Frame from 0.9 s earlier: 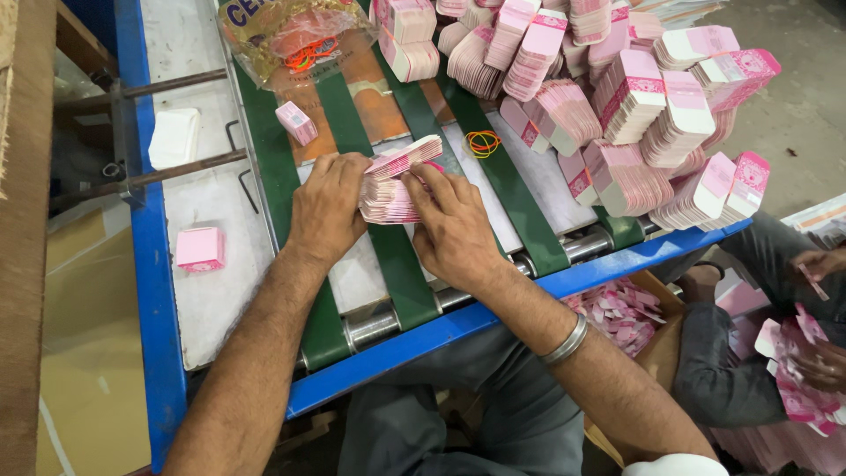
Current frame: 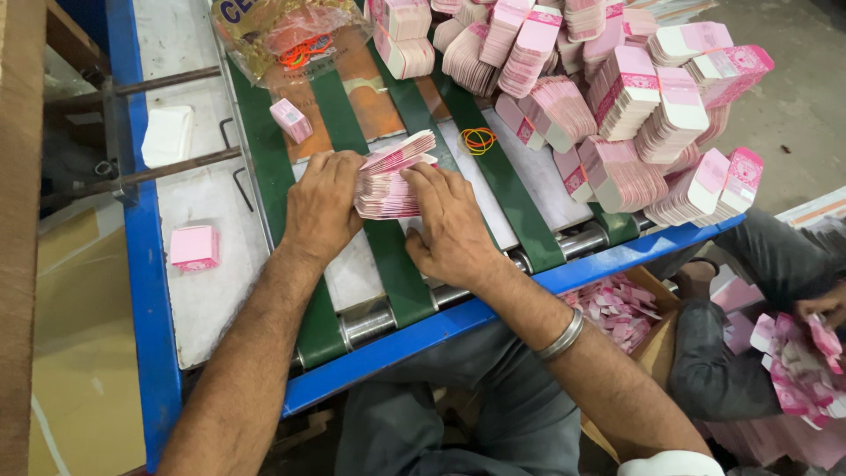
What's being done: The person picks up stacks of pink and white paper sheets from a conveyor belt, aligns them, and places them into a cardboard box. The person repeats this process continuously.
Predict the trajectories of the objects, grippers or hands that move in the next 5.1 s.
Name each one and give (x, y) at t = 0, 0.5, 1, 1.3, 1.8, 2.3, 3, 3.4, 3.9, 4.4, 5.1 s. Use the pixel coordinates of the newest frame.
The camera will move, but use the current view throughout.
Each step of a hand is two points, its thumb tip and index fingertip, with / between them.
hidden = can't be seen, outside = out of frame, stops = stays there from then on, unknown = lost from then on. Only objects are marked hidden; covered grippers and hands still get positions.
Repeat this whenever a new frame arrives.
stack of pink and white flat paper cartons: (393, 178) (393, 179) (391, 179) (391, 180) (391, 180) (391, 179) (392, 180) (390, 180) (387, 171) (397, 187) (421, 179)
left hand: (363, 196)/(361, 159) (361, 197)/(363, 159) (363, 197)/(361, 159) (361, 197)/(362, 159) (362, 198)/(361, 159) (362, 194)/(361, 159) (361, 194)/(360, 160) (366, 195)/(360, 162) (395, 205)/(363, 172) (405, 230)/(373, 158) (407, 224)/(372, 148)
right hand: (417, 235)/(407, 169) (421, 233)/(405, 164) (423, 231)/(403, 168) (422, 230)/(402, 168) (423, 231)/(402, 168) (418, 234)/(405, 160) (418, 232)/(400, 160) (420, 227)/(399, 164) (402, 196)/(390, 136) (416, 221)/(394, 150) (424, 209)/(445, 139)

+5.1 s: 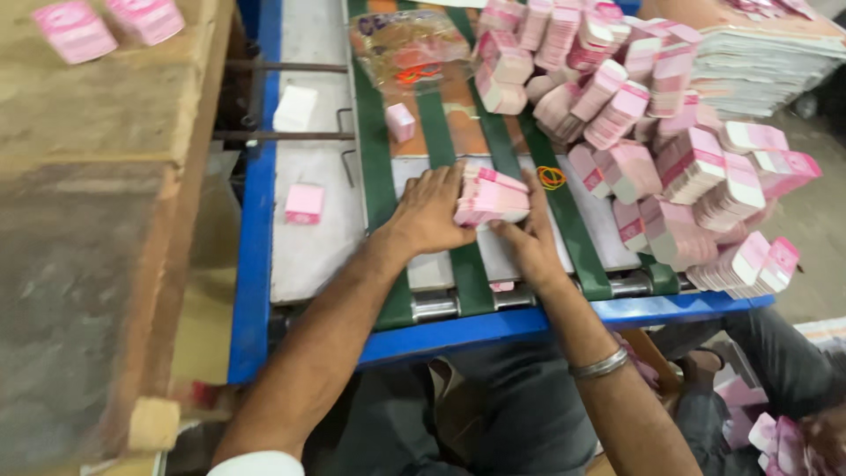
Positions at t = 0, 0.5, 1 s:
stack of pink and white flat paper cartons: (493, 198) (499, 194) (504, 130)
left hand: (470, 235)/(457, 162) (482, 228)/(467, 166) (505, 146)/(480, 115)
right hand: (492, 224)/(521, 170) (494, 218)/(527, 171) (516, 120)/(533, 117)

